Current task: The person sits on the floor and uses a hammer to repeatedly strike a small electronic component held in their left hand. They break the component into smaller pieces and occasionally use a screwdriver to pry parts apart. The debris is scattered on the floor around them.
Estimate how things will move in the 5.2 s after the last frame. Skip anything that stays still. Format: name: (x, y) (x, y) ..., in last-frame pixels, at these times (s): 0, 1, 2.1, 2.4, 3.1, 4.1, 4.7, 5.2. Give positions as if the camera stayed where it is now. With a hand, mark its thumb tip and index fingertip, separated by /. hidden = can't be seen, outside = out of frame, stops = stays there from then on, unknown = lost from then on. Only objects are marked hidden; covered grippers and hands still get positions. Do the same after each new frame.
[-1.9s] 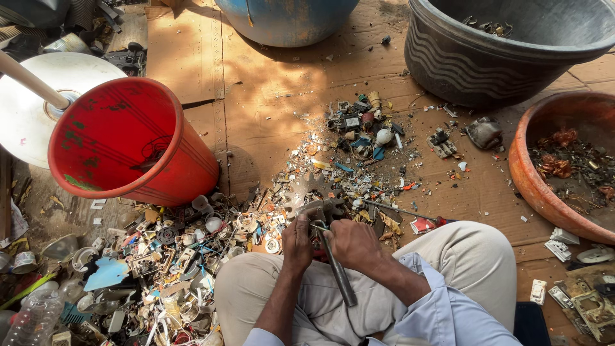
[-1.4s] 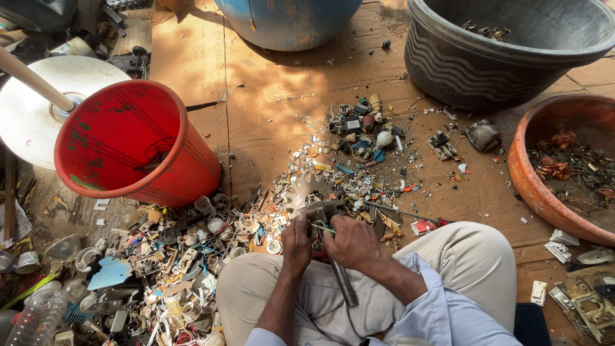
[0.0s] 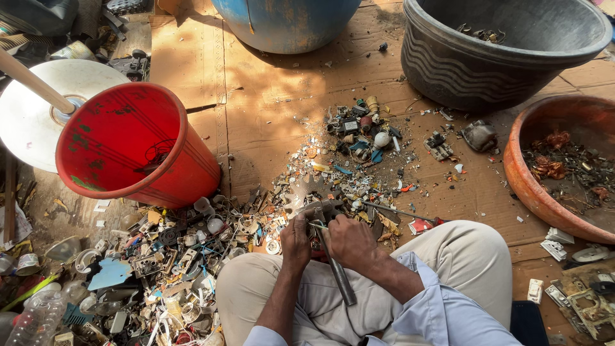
green-handled screwdriver: (320, 227) (322, 225) (342, 199) (325, 204) hidden (365, 243) (356, 255) (363, 242)
small electrical component with wire: (309, 223) (310, 222) (262, 225) (264, 223) (276, 232) (339, 258) (327, 266) (321, 272)
left hand: (300, 214)/(312, 212) (298, 214)/(314, 213) (272, 221)/(266, 212) (271, 225)/(265, 213) (264, 225)/(268, 208) (336, 264)/(338, 252) (320, 275)/(318, 263) (295, 258)/(309, 256)
right hand: (325, 233)/(336, 234) (326, 230)/(334, 229) (334, 202)/(332, 195) (320, 208)/(320, 206) (340, 217)/(336, 218) (348, 250)/(342, 245) (342, 259)/(334, 263) (345, 279)/(339, 279)

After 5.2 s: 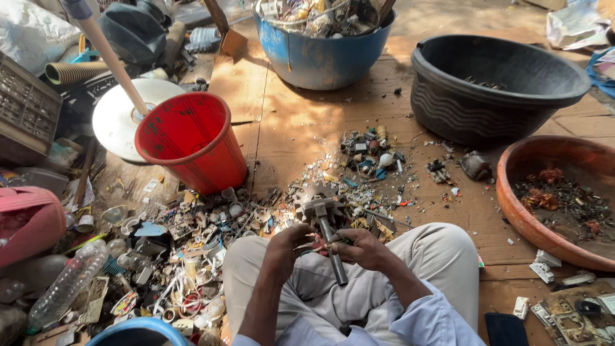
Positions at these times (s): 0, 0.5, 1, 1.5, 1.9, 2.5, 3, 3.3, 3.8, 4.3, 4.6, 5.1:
green-handled screwdriver: (353, 219) (360, 212) (325, 235) (325, 234) (328, 239) (323, 238) (324, 239) (323, 240) (345, 223) (333, 237) (334, 237) (334, 243)
left hand: (297, 224)/(309, 226) (310, 231)/(316, 228) (311, 230)/(317, 227) (312, 231)/(316, 228) (314, 235)/(318, 232) (313, 235)/(317, 232) (313, 235)/(317, 232) (312, 236)/(317, 232) (309, 230)/(312, 227) (313, 231)/(317, 227) (313, 231)/(318, 227) (318, 238)/(323, 234)
right hand: (334, 244)/(330, 245) (350, 212)/(351, 207) (332, 238)/(323, 235) (331, 238)/(322, 236) (334, 242)/(327, 243) (333, 247)/(326, 237) (331, 247)/(324, 240) (334, 249)/(326, 235) (344, 229)/(341, 225) (329, 240)/(327, 231) (328, 241)/(327, 230) (332, 247)/(328, 242)

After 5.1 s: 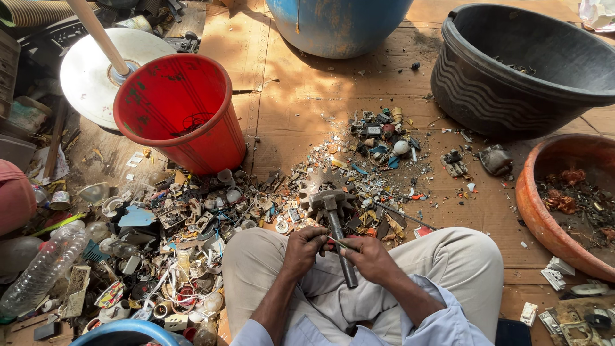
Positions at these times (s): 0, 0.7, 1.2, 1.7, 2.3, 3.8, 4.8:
green-handled screwdriver: (342, 244) (346, 244) (342, 240) (343, 239) (342, 237) (343, 231) (355, 235)
right hand: (341, 250)/(335, 242) (345, 248)/(352, 254) (345, 245)/(352, 242) (346, 245)/(351, 234) (346, 242)/(351, 238) (349, 238)/(355, 230) (344, 235)/(344, 234)

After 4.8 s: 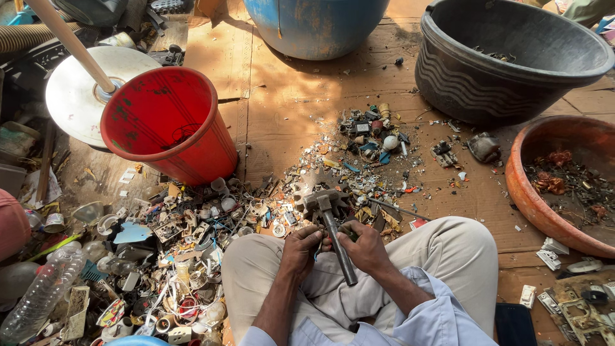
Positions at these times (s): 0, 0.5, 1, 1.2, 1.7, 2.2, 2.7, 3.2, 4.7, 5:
green-handled screwdriver: (350, 234) (343, 234) (342, 232) (343, 232) (341, 233) (341, 234) (344, 250) hidden hidden hidden
small electrical component with wire: (322, 235) (326, 236) (326, 235) (327, 234) (323, 232) (325, 235) (313, 233) (305, 235) (316, 240) (319, 241)
left hand: (319, 232)/(324, 228) (324, 235)/(329, 231) (325, 231)/(329, 232) (326, 231)/(329, 232) (319, 226)/(324, 227) (322, 228)/(326, 231) (312, 226)/(315, 227) (300, 221)/(305, 221) (316, 228)/(321, 230) (318, 228)/(324, 227)
right hand: (339, 234)/(339, 233) (331, 234)/(329, 235) (331, 232)/(329, 235) (331, 231)/(330, 234) (330, 232)/(330, 233) (329, 234)/(330, 237) (337, 231)/(337, 237) (342, 223)/(347, 223) (332, 221)/(328, 221) (340, 216)/(336, 218)

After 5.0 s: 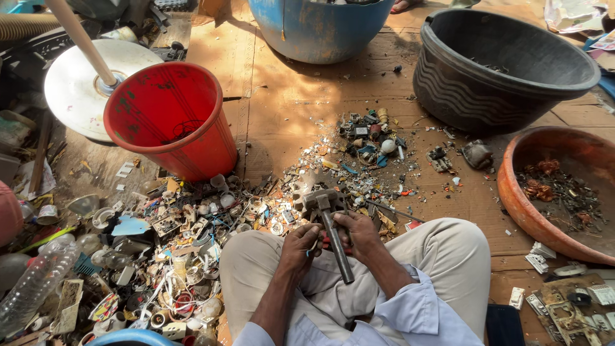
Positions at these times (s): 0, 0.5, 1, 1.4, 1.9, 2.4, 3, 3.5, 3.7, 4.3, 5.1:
green-handled screwdriver: hidden (479, 196) (337, 230) (343, 227) (342, 226) (350, 222) (368, 221) (380, 221) stops
small electrical component with wire: (316, 240) (312, 240) (316, 235) (289, 220) hidden hidden hidden hidden hidden hidden hidden
small black electronic component: hidden hidden hidden hidden hidden hidden hidden hidden hidden (321, 156) (330, 137)
left hand: (316, 228)/(321, 227) (309, 224)/(311, 221) (305, 222)/(314, 227) (264, 214)/(280, 213) (280, 211)/(268, 196) (300, 223)/(300, 216) (245, 172)/(248, 176) (291, 191)/(283, 188) (293, 190)/(285, 187) (289, 190)/(286, 188) (288, 189)/(287, 186)
right hand: (338, 216)/(333, 218) (492, 175)/(482, 173) (325, 232)/(321, 231) (329, 232)/(327, 228) (331, 231)/(329, 228) (334, 223)/(333, 216) (337, 213)/(334, 211) (372, 199)/(369, 201) (351, 156)/(354, 152) (332, 158)/(335, 158) (329, 142)/(329, 132)

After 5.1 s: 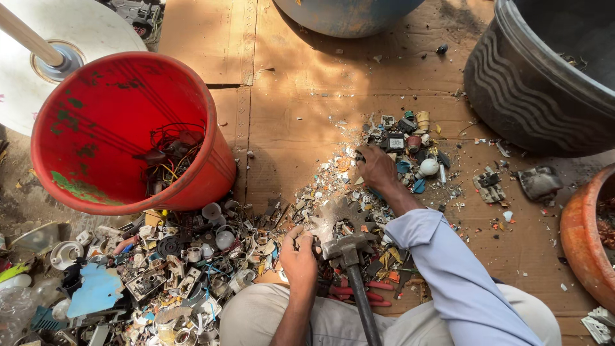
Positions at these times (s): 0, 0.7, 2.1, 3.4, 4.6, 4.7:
small black electronic component: (360, 156) (339, 266) (351, 286) (290, 259) (291, 253) (292, 253)
metal hammer with dark handle: (361, 297) (361, 297) (361, 297) (361, 297) (378, 295) (379, 292)
red-handled pliers: (361, 292) (361, 292) (361, 292) (361, 292) (331, 297) (331, 293)
left hand: (308, 233)/(306, 226) (327, 257)/(348, 259) (341, 279)/(354, 268) (281, 253)/(282, 240) (280, 251)/(283, 238) (282, 250)/(287, 236)
right hand: (359, 163)/(360, 147) (384, 272)/(378, 267) (365, 289)/(362, 281) (326, 297)/(327, 296) (334, 293)/(339, 288) (331, 292)/(339, 286)

